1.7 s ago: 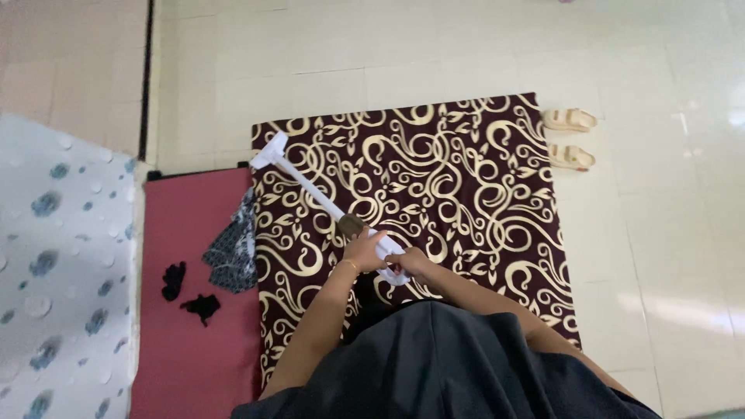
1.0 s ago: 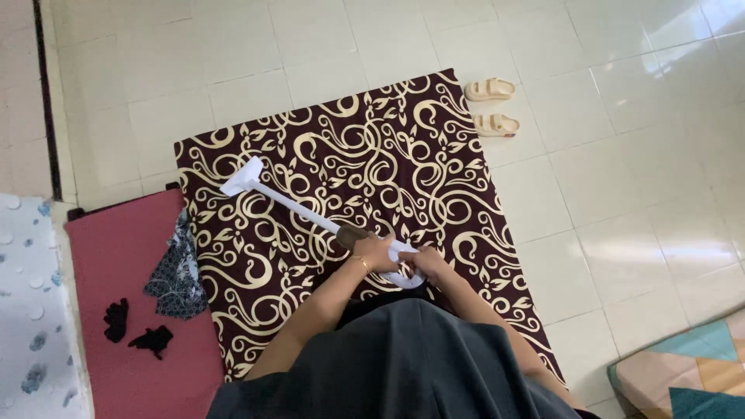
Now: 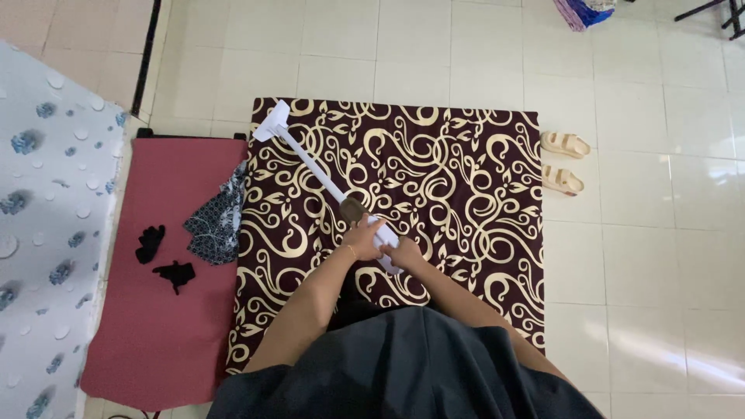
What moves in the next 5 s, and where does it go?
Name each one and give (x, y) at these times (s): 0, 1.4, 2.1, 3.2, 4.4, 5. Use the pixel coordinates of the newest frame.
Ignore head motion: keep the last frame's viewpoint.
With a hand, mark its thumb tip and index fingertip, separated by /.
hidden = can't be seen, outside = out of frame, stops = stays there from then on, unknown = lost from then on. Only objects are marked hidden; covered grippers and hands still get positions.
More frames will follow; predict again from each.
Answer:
white stick vacuum cleaner: (346, 203) (365, 196) (373, 219) (400, 226) (357, 218) (350, 225)
left hand: (380, 258)/(385, 218) (420, 230)/(410, 199) (419, 264)/(417, 227) (371, 245)/(370, 238) (387, 266)/(400, 238) (389, 273)/(395, 249)
right hand: (380, 247)/(394, 251) (419, 227)/(434, 226) (421, 256)/(436, 259) (452, 260)/(451, 268) (397, 258)/(400, 264) (393, 267)/(401, 279)

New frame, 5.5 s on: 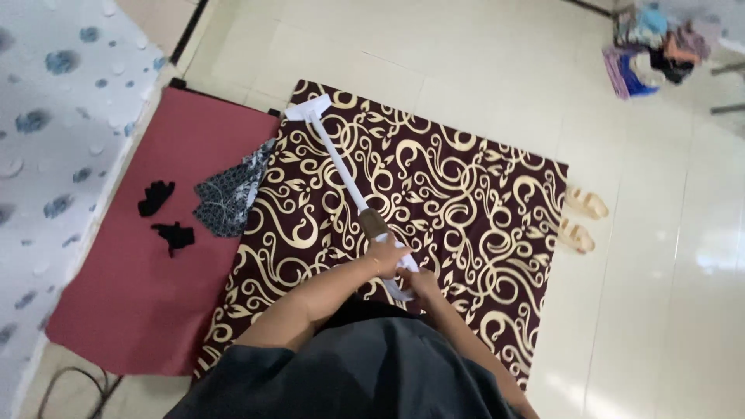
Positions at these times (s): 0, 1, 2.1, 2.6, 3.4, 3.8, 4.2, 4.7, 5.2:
white stick vacuum cleaner: (367, 214) (364, 227) (357, 231) (360, 228) (447, 315) (425, 279) (406, 242) (372, 225) (374, 217)
left hand: (397, 273)/(413, 252) (393, 292)/(412, 271) (387, 299)/(403, 275) (387, 294)/(398, 258) (416, 386)/(449, 376) (384, 332)/(393, 318) (355, 296)/(358, 275) (310, 275)/(313, 262) (304, 261)/(307, 252)
right hand: (400, 269)/(402, 277) (401, 293)/(402, 301) (391, 299)/(395, 309) (388, 288)/(397, 297) (420, 382)/(417, 393) (383, 330)/(371, 329) (360, 273)/(347, 273) (338, 280)/(361, 253) (345, 250)/(346, 218)

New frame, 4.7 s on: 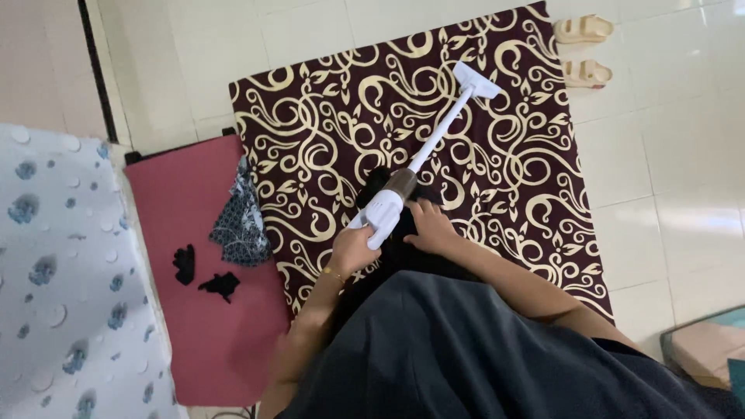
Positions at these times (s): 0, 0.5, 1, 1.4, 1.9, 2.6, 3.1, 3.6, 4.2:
white stick vacuum cleaner: (409, 175) (405, 163) (404, 137) (376, 139) (357, 101) (271, 85) (371, 86) (452, 58) (357, 71)
left hand: (379, 251)/(375, 238) (366, 240)/(364, 230) (348, 198)/(352, 189) (318, 203)/(320, 190) (295, 150)/(299, 142) (182, 115)/(193, 109) (308, 116)/(312, 110) (407, 94)/(411, 88) (290, 105)/(298, 95)
right hand: (406, 240)/(412, 205) (395, 209)/(380, 180) (380, 181)/(378, 146) (349, 176)/(348, 148) (320, 145)/(335, 109) (230, 121)/(231, 82) (324, 185)/(349, 178) (338, 185)/(360, 189) (331, 126)/(349, 114)

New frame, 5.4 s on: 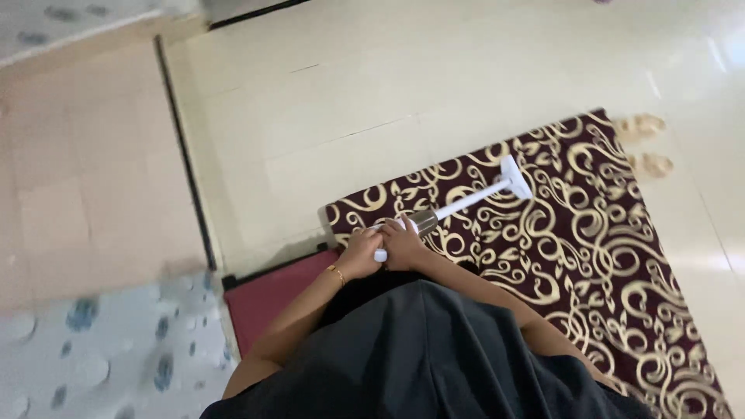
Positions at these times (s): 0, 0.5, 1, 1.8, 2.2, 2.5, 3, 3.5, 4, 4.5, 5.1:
white stick vacuum cleaner: (432, 216) (476, 220) (476, 225) (476, 208) (459, 216) (492, 205) (522, 221) (484, 213) (485, 222) (538, 250) (623, 348)
left hand: (382, 256)/(378, 247) (423, 259)/(427, 239) (409, 258)/(411, 243) (386, 241)/(381, 233) (391, 242)/(385, 229) (372, 247)/(365, 236) (357, 252)/(354, 241) (415, 275)/(436, 249) (423, 277)/(439, 246) (472, 315)/(497, 270) (582, 363)/(587, 356)
right hand: (384, 262)/(378, 232) (421, 269)/(427, 245) (418, 271)/(415, 258) (421, 242)/(420, 232) (395, 253)/(392, 240) (444, 242)/(438, 227) (483, 274)/(486, 265) (434, 269)/(445, 257) (420, 277)/(425, 260) (515, 299)/(505, 302) outside

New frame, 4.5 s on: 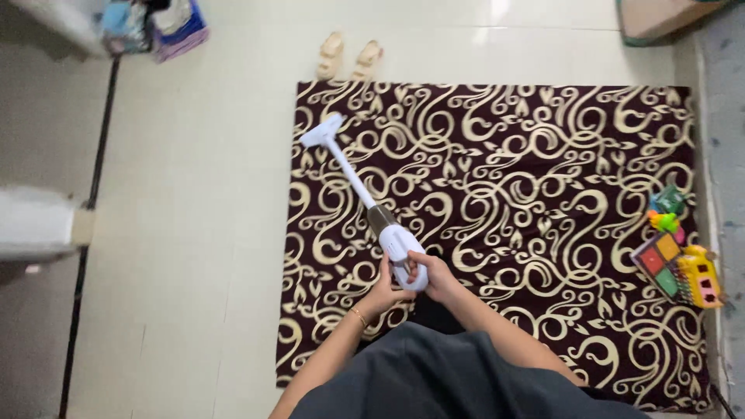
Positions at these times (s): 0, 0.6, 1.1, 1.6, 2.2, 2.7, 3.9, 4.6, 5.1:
white stick vacuum cleaner: (375, 211) (484, 166) (536, 156) (510, 122) (467, 107) (512, 64) (574, 98) (525, 135) (501, 124)
left hand: (414, 296)/(384, 249) (483, 212)/(482, 200) (457, 173)/(457, 168) (403, 135)/(407, 128) (407, 142)/(436, 112) (455, 91)/(488, 69) (503, 70)/(512, 67) (469, 92)/(478, 98) (434, 95)/(442, 112)
right hand: (411, 251)/(412, 260) (542, 205)/(542, 210) (600, 212)/(599, 216) (485, 165)/(481, 166) (415, 145)/(411, 145) (462, 96)/(459, 96) (532, 130)/(531, 128) (481, 161)/(474, 161) (445, 122)/(437, 130)

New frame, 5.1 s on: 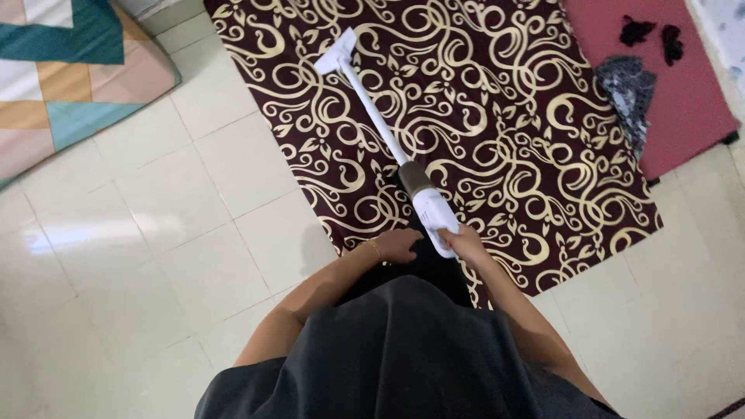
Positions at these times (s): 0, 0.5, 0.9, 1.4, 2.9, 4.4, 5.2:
white stick vacuum cleaner: (407, 169) (382, 97) (354, 87) (348, 126) (435, 311) (355, 99) (395, 79)
left hand: (414, 256)/(422, 238) (417, 203)/(411, 190) (417, 153)/(394, 134) (404, 180)/(385, 176) (501, 358)/(491, 352) (421, 142)/(405, 147) (462, 137)/(453, 133)
right hand: (438, 230)/(441, 234) (418, 144)/(424, 153) (387, 127)/(395, 134) (392, 155)/(393, 144) (499, 348)/(475, 362) (409, 139)/(410, 147) (442, 128)/(438, 136)

